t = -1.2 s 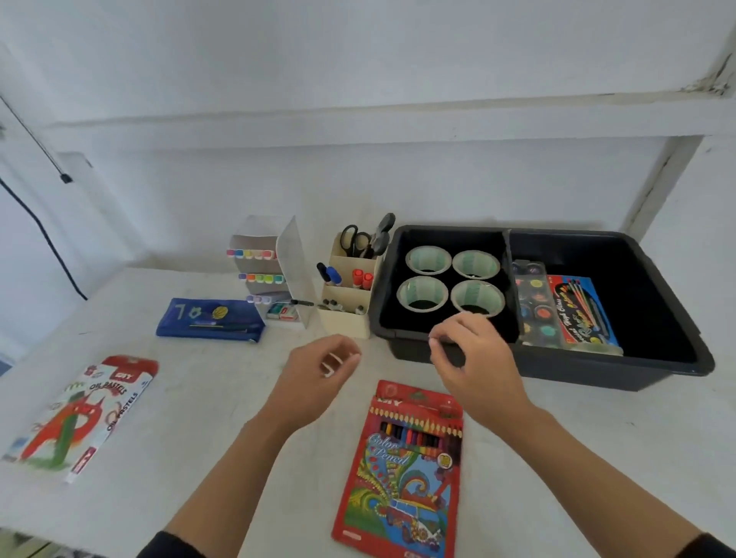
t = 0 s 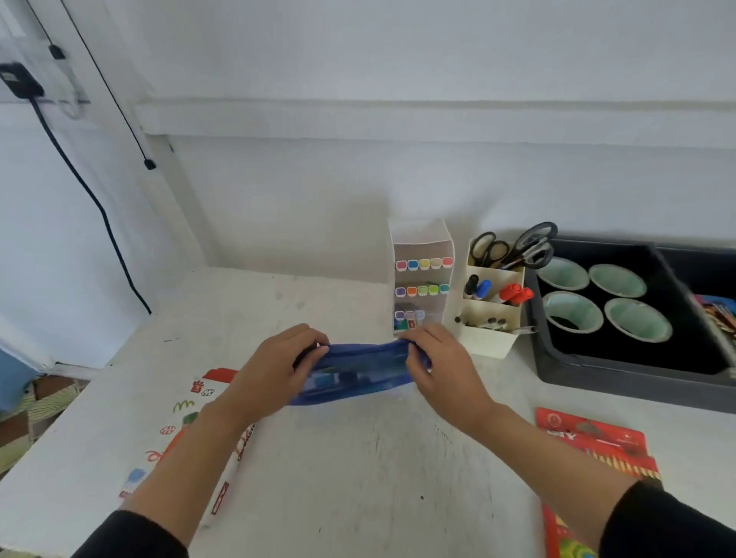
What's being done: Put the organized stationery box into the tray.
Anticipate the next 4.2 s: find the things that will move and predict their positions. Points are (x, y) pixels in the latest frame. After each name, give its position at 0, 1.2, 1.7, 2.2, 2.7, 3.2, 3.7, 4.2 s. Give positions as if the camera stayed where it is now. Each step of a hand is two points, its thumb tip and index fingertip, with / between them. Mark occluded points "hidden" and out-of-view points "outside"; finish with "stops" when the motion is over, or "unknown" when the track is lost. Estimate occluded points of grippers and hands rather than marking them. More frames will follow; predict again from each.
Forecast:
blue pencil case: (354, 370) outside outside outside outside stops
white and red oil pastels box: (190, 431) (190, 431) (190, 431) (190, 431) (190, 431) (198, 431) (271, 434) (314, 450)
red colored pencil box: (598, 489) (598, 489) (598, 489) (598, 489) (598, 489) (613, 512) (519, 488) (503, 485)
left hand: (320, 349)/(327, 352) outside outside outside (682, 372)/(687, 369) (288, 415)/(272, 398) (316, 424)/(315, 387) (346, 443)/(288, 398)
right hand: (409, 347)/(398, 335) outside outside outside (732, 366)/(721, 370) (515, 429)/(519, 411) (427, 414)/(427, 402) (462, 453)/(515, 401)

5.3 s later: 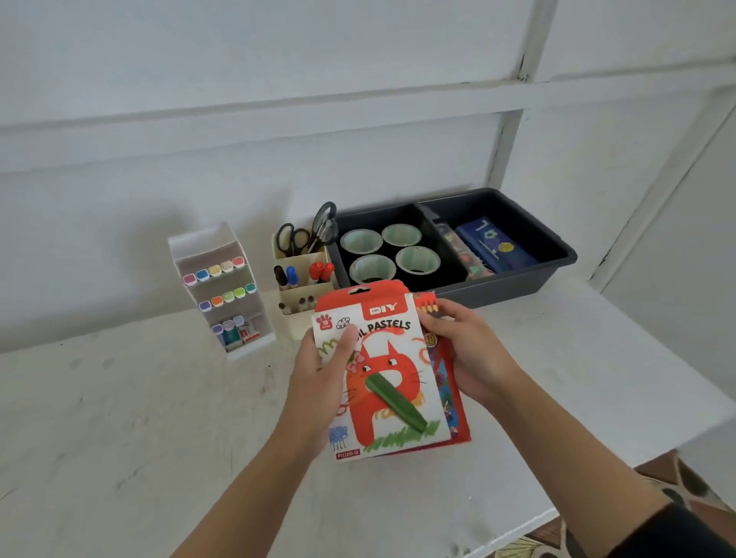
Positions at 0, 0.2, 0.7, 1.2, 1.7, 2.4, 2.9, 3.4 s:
white and red oil pastels box: (379, 374) (440, 313) (526, 206) (476, 238) stops
red colored pencil box: (443, 374) (487, 347) (525, 258) (491, 272) (496, 268) stops
white tiered marker organizer: (221, 292) (221, 292) (221, 292) (221, 292) (221, 292) (221, 292) (229, 288) (247, 282)
left hand: (350, 324)/(343, 324) (408, 271)/(386, 272) (493, 207)/(487, 194) (459, 246)/(438, 231) (457, 243)/(449, 237) (354, 270)/(368, 274) (221, 296)/(202, 282) (233, 293)/(225, 274)
right hand: (418, 312)/(409, 316) (466, 251)/(449, 263) (511, 189)/(508, 188) (464, 227)/(476, 219) (491, 221)/(490, 211) (470, 247)/(467, 236) (353, 272)/(356, 267) (350, 288)/(349, 278)

